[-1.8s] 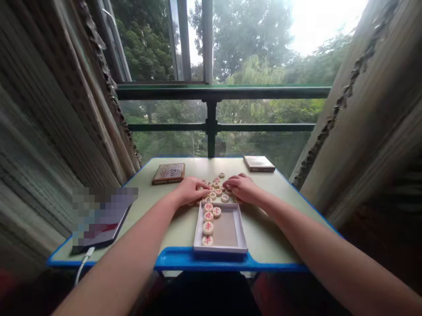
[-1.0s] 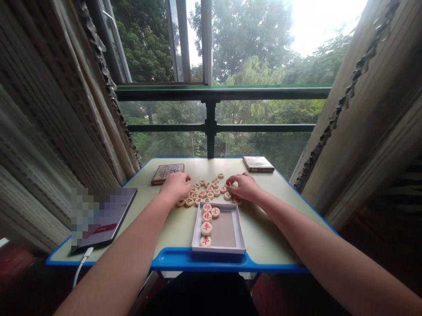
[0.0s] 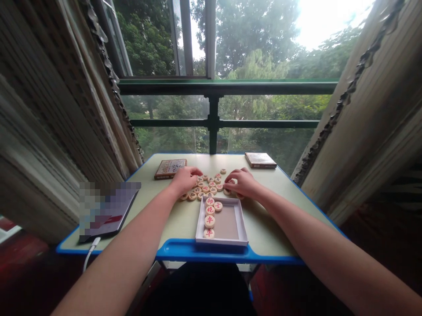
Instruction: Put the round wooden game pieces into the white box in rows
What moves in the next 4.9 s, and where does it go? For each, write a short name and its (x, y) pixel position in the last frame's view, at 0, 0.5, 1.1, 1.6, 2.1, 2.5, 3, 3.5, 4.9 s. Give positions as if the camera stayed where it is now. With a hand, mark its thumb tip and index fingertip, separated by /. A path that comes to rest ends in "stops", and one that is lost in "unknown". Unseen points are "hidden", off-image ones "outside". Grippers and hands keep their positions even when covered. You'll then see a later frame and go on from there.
round wooden piece with red horse character: hidden hidden hidden (227, 184) (212, 222) (210, 228) stops
round wooden piece with red character: hidden hidden hidden hidden hidden hidden hidden (193, 179) (213, 182)
left hand: (194, 178)/(202, 176) (196, 183)/(198, 183) (192, 182)/(197, 180) (193, 182)/(197, 177) (193, 182)/(198, 178) (193, 181)/(197, 178) (192, 180)/(197, 177) (194, 179)/(196, 178) (217, 188)/(214, 182)
right hand: (223, 185)/(225, 184) (226, 178)/(226, 178) (226, 186)/(225, 183) (225, 186)/(225, 185) (209, 236)/(212, 222) (210, 248)/(209, 228) (210, 245)/(208, 228) (207, 244)/(208, 230) (216, 188)/(213, 183)

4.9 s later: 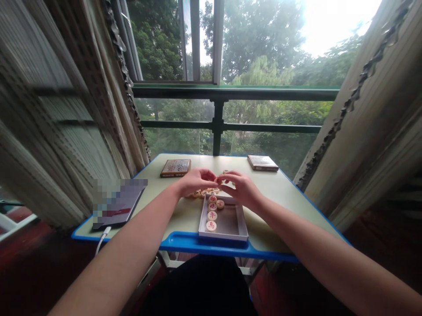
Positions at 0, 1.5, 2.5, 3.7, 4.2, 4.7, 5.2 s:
round wooden piece with red character: (217, 181) (219, 202) (219, 200) (217, 201) stops
left hand: (220, 186)/(217, 181) (210, 190)/(217, 188) stops
right hand: (219, 186)/(217, 181) (224, 206)/(224, 199) (224, 203)/(223, 200) (216, 209)/(213, 197) (220, 221)/(214, 204) (215, 218)/(213, 206) (217, 223)/(214, 208)

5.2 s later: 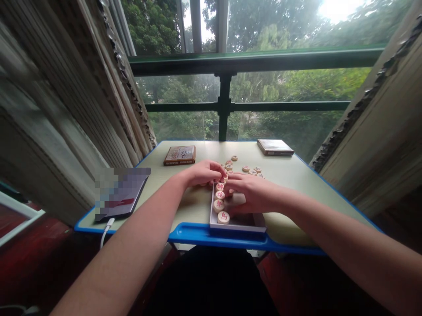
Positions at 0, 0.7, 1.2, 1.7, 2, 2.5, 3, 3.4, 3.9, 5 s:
right hand: (230, 213)/(225, 197) (227, 218)/(224, 202) (229, 211)/(228, 196) (224, 200)/(222, 188) (232, 197)/(229, 182) (233, 193)/(232, 181) (235, 189)/(237, 181) (234, 191)/(236, 182) (232, 192)/(228, 189) (234, 192)/(231, 182)

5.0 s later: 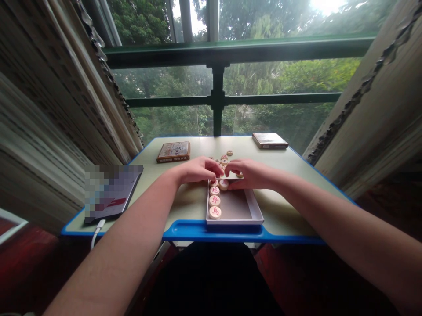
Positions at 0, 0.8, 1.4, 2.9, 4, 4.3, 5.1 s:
round wooden piece with red character: (224, 183) (224, 183) (224, 183) (224, 185) (233, 186) (234, 190) (227, 185)
round wooden piece with red character: (224, 188) (224, 188) (224, 188) (224, 188) (232, 196) (230, 197) (224, 187)
left hand: (215, 180)/(224, 176) (218, 177)/(224, 175) (213, 161)/(218, 165) (208, 162)/(218, 163) (210, 162)/(216, 164) stops
right hand: (229, 187)/(226, 177) (244, 167)/(236, 164) (251, 158)/(246, 158) (227, 189)/(224, 184) (238, 188)/(233, 191) (235, 197)/(233, 193) (227, 187)/(223, 188)

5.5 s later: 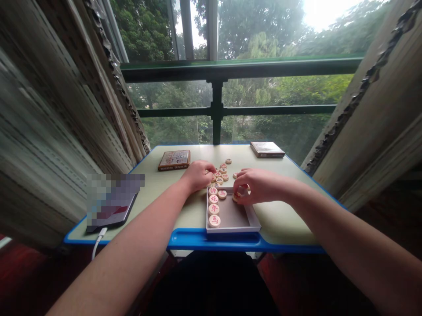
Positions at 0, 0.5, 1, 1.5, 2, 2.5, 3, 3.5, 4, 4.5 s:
round wooden piece with red character: (237, 197) (233, 195) (228, 196) (222, 194) stops
left hand: (209, 173)/(215, 174) (209, 173)/(215, 174) (209, 173)/(215, 174) (209, 173)/(215, 174) (207, 172)/(214, 173) (215, 177)/(217, 176) (218, 175)/(221, 174) (211, 171)/(216, 169) (215, 175)/(216, 173) (215, 173)/(215, 170)
right hand: (240, 199)/(237, 196) (235, 199)/(235, 195) (232, 199)/(232, 196) (223, 195)/(228, 191) (223, 195)/(225, 191) (240, 172)/(240, 173) (234, 173)/(232, 172) (237, 170)/(236, 169) (248, 160)/(243, 161) (254, 183)/(248, 182)

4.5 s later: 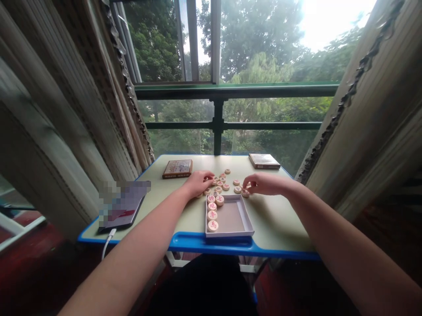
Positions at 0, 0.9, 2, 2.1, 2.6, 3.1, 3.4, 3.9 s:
left hand: (214, 183)/(214, 180) (206, 174)/(211, 173) (208, 184)/(216, 182) (209, 180)/(215, 180) (217, 189)/(215, 182) (216, 185)/(217, 184) (214, 182)/(215, 181) (215, 181)/(214, 181)
right hand: (249, 194)/(245, 192) (246, 180)/(244, 178) (240, 193)/(234, 186) (237, 193)/(233, 189) (244, 184)/(244, 183) (231, 189)/(227, 186) (228, 188)/(226, 187) (233, 185)/(234, 184)

